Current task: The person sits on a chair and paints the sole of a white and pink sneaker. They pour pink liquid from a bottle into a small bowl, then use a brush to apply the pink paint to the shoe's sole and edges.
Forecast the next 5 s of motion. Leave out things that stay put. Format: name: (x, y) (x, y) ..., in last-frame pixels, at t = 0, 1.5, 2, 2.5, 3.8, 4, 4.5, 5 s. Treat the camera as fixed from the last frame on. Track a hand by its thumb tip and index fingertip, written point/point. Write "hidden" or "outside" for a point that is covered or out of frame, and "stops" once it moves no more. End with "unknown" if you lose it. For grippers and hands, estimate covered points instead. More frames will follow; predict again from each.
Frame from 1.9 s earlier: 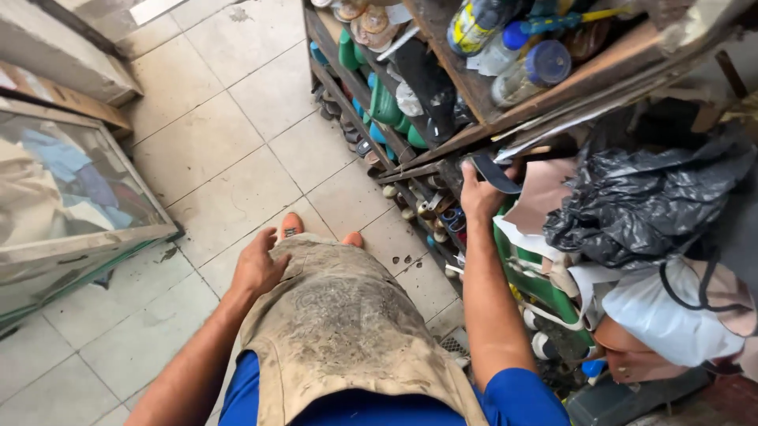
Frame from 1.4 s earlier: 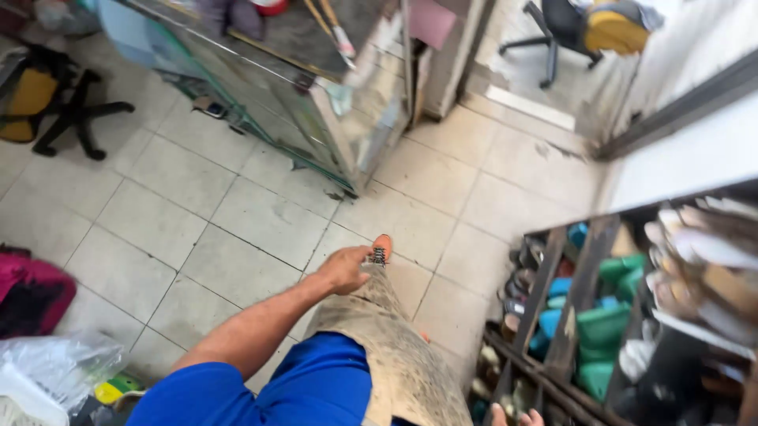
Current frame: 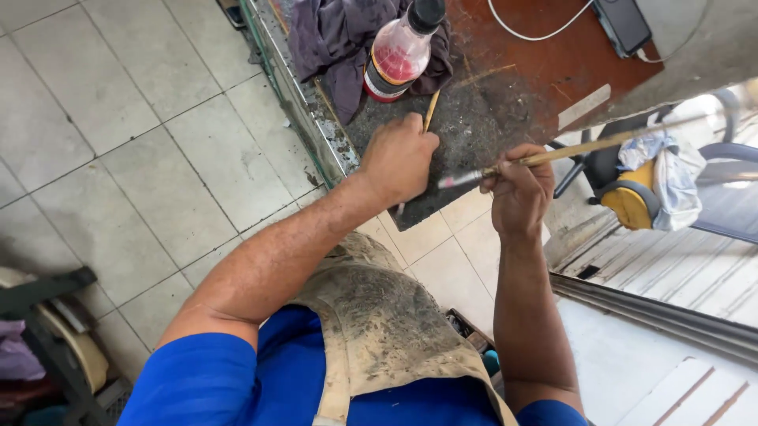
thick wooden paintbrush with pink-stained bristles: (580, 148) (517, 268) (474, 288) (515, 352) (490, 345) (459, 350) (475, 340) (457, 340)
thin wooden paintbrush with metal ferrule: (424, 130) (412, 142) (405, 170) stops
left hand: (427, 154)/(423, 153) (419, 157)/(416, 152) (415, 164)/(413, 162) (425, 173)/(409, 177) (379, 344)/(369, 287) (373, 342)/(369, 283) (376, 345)/(370, 284) (371, 350)/(369, 287)
right hand: (503, 166)/(512, 158) (436, 261)/(446, 262) (411, 290)/(415, 293) (505, 313)/(502, 273) (427, 320)/(429, 322) (399, 333)/(400, 333) (434, 313)/(425, 303) (412, 322)/(402, 311)

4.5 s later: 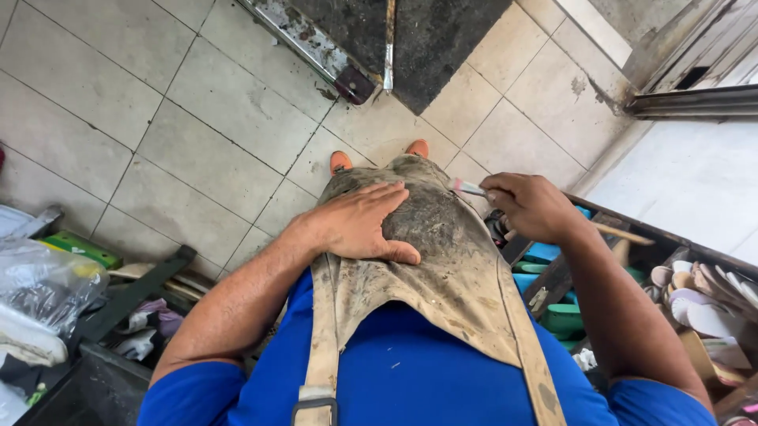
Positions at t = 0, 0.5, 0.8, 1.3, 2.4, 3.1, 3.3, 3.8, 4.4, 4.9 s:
thick wooden paintbrush with pink-stained bristles: (551, 212) (529, 218) (538, 217) (539, 233) (569, 206) (678, 68) outside (188, 113) (84, 172) (134, 157)
thin wooden paintbrush with metal ferrule: (390, 32) (390, 32) (390, 32) (390, 32) (390, 32) (390, 32) (390, 32) (390, 32) outside outside
left hand: (427, 258)/(406, 190) (424, 263)/(406, 193) (423, 266)/(406, 194) (421, 264)/(404, 193) (420, 257)/(404, 191) (379, 196)/(373, 147) (406, 219)/(404, 129) (234, 177)/(265, 186) (151, 197)/(174, 202) (184, 190)/(204, 195)
right hand: (493, 196)/(479, 188) (468, 214)/(454, 206) (478, 217)/(468, 215) (478, 248)/(469, 232) (494, 200)/(494, 194) outside (541, 66)/(526, 45) (396, 58)/(403, 40) outside outside

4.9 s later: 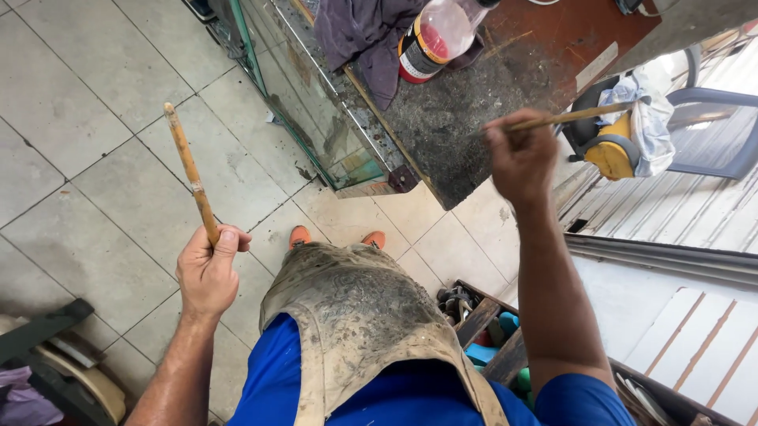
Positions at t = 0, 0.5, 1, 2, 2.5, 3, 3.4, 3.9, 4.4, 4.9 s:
thick wooden paintbrush with pink-stained bristles: (197, 187) (197, 192) (201, 191) (271, 194) (437, 293) (581, 266) (622, 194) (714, 129) outside outside
thin wooden paintbrush with metal ferrule: (557, 118) (558, 109) (568, 97) outside (686, 218) (702, 262) (707, 209) (749, 162) outside outside
clear bottle of pink liquid with black cap: (438, 35) (438, 35) (438, 35) (440, 28) (597, 205) (635, 273) (648, 210) (694, 177) (747, 117) outside
left hand: (230, 226)/(245, 234) (234, 232)/(251, 240) (238, 231)/(254, 237) (269, 245)/(270, 234) (404, 295)/(401, 291) (562, 268)/(567, 264) (623, 179)/(629, 181) (722, 130)/(720, 124) outside outside
right hand: (488, 122)/(490, 121) (496, 114)/(502, 113) (513, 103)/(525, 101) outside (660, 205)/(676, 203) (671, 264)/(671, 264) (682, 217)/(677, 220) (724, 176)/(719, 175) outside outside

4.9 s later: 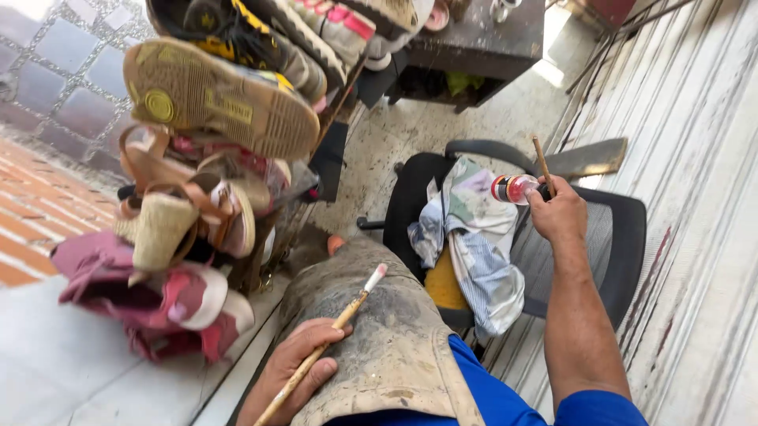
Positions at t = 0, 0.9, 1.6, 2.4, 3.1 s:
thick wooden paintbrush with pink-stained bristles: (317, 353) (387, 195) (417, 186) (468, 165) (540, 28)
thin wooden paintbrush with metal ferrule: (545, 169) outside outside outside (555, 8)
clear bottle of pink liquid with black cap: (518, 189) outside (487, 17) stops
left hand: (334, 363)/(346, 336) (387, 215)/(391, 203) (426, 185)/(425, 179) (483, 152)/(481, 148) (481, 134)/(461, 125)
right hand: (530, 190)/(537, 184) outside (495, 5)/outside (515, 92)/(512, 90) (541, 35)/(541, 30)

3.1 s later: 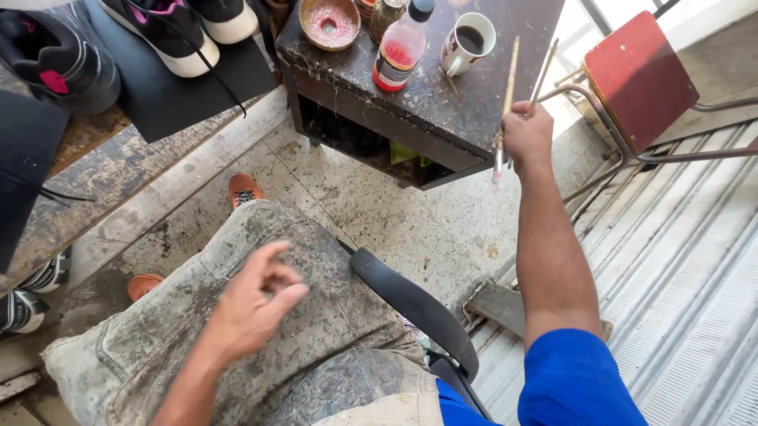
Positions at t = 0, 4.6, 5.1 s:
thick wooden paintbrush with pink-stained bristles: (507, 109) (484, 79) (484, 79)
thin wooden paintbrush with metal ferrule: (540, 83) (495, 84) (495, 84)
white and red patterned coffee mug: (467, 44) hidden (466, 167)

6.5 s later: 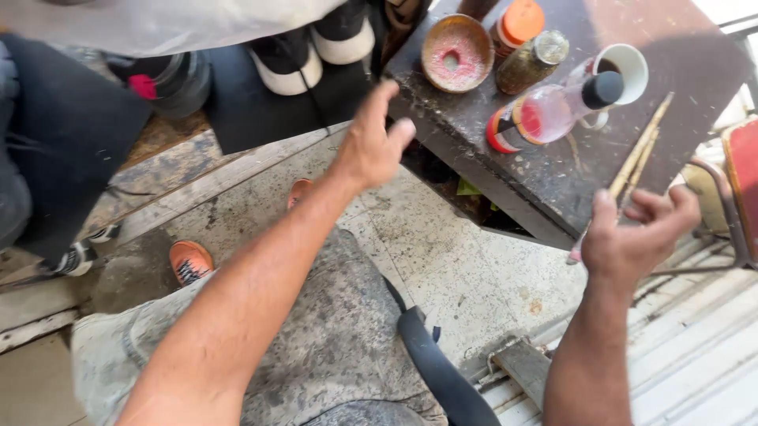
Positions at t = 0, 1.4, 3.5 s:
small dark brown side table: (557, 124) (555, 130) (512, 191)
left hand: (403, 122)/(392, 85) (402, 110)/(379, 95) unknown
right hand: (607, 192)/(666, 186) (628, 248)/(640, 231) (577, 292)/(585, 272)

